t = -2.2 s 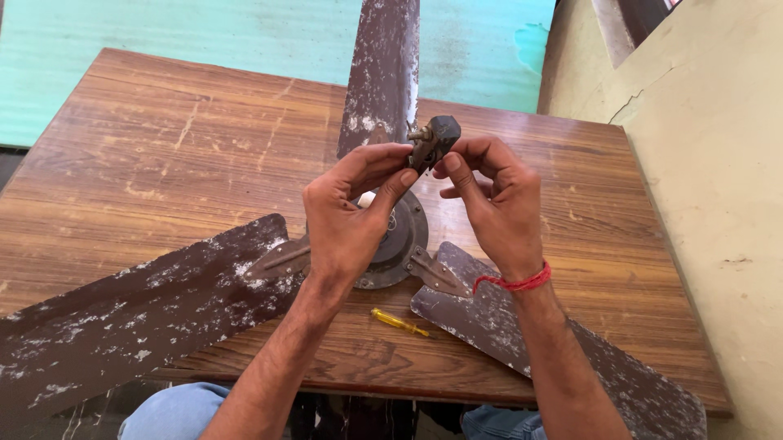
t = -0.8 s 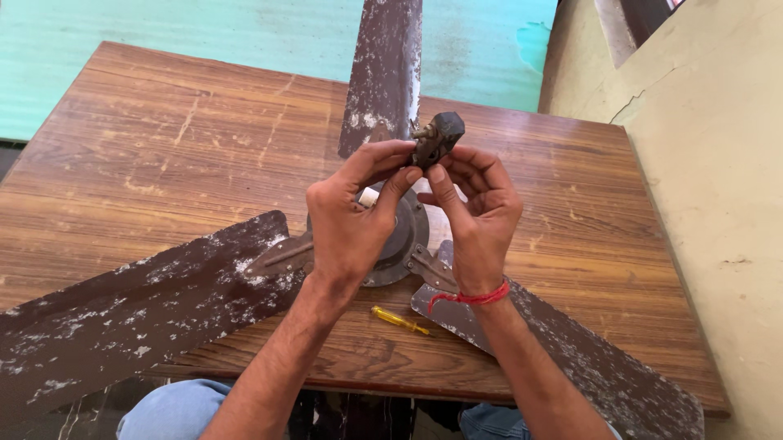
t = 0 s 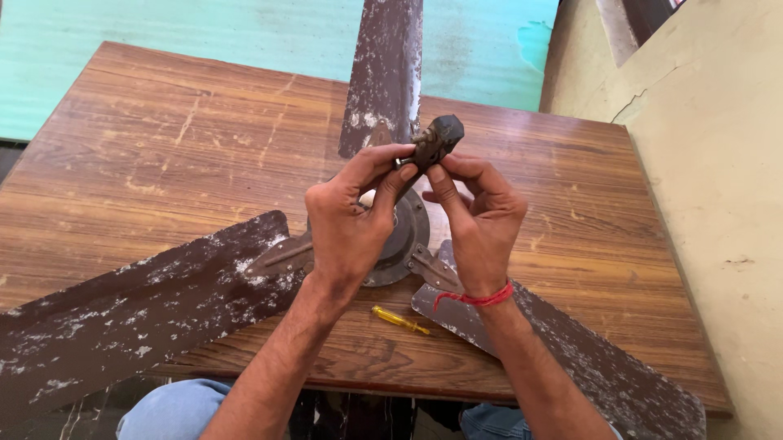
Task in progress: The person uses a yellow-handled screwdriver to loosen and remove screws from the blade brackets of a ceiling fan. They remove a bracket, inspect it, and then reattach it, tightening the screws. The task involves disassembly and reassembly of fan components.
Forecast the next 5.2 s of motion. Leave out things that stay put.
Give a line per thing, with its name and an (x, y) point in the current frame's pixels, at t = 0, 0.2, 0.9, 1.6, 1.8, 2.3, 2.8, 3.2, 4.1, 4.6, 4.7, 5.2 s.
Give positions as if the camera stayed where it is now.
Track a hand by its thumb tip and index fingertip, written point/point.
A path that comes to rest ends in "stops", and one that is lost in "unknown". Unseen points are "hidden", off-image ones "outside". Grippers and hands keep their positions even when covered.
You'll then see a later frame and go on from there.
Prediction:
black metal shackle clamp with rubber bush: (438, 139) (439, 137) (440, 126) (493, 122) (466, 161) (381, 321) (363, 339) (370, 340) stops
small metal bolt: hidden (398, 161) (382, 147) (380, 153) (374, 159) (354, 212) (345, 310) (342, 317) (347, 323) hidden hidden hidden
yellow-handled screwdriver: (400, 320) (400, 320) (400, 320) (400, 320) (400, 320) (400, 320) (400, 320) (390, 319) (506, 247) (461, 214) stops
brown three-blade ceiling fan: (373, 230) (373, 230) (373, 228) (374, 233) (374, 233) (374, 233) (374, 233) (374, 233) (377, 224) (375, 215) (375, 209) (373, 207)
left hand: (408, 169)/(409, 145) (402, 165)/(402, 150) (382, 150)/(377, 144) (375, 154)/(376, 149) (369, 153)/(370, 150) (355, 205)/(357, 202) (349, 301)/(334, 294) (350, 310)/(324, 301) (416, 259)/(361, 169) (424, 257)/(383, 182) stops
right hand: (434, 172)/(436, 160) (436, 168)/(445, 135) (444, 146)/(437, 115) (502, 145)/(484, 119) (475, 186)/(459, 163) (378, 341)/(385, 321) (363, 364)/(371, 338) (409, 329)/(395, 309) (500, 250)/(541, 210) (463, 214)/(482, 185) (463, 217)/(481, 188) (454, 223)/(479, 192)

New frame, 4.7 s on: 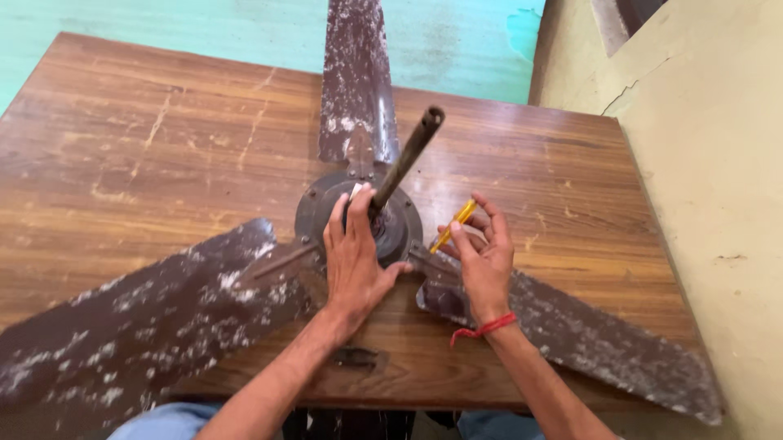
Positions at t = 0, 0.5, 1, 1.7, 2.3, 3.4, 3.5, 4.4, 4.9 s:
yellow-handled screwdriver: (453, 226) (454, 221) (442, 225) (436, 231) (424, 239) (425, 232) stops
right hand: (454, 226)/(474, 195) (445, 233)/(472, 200) (436, 237)/(460, 207) (434, 242)/(451, 215) (429, 241)/(434, 224) (440, 235)/(444, 217) stops

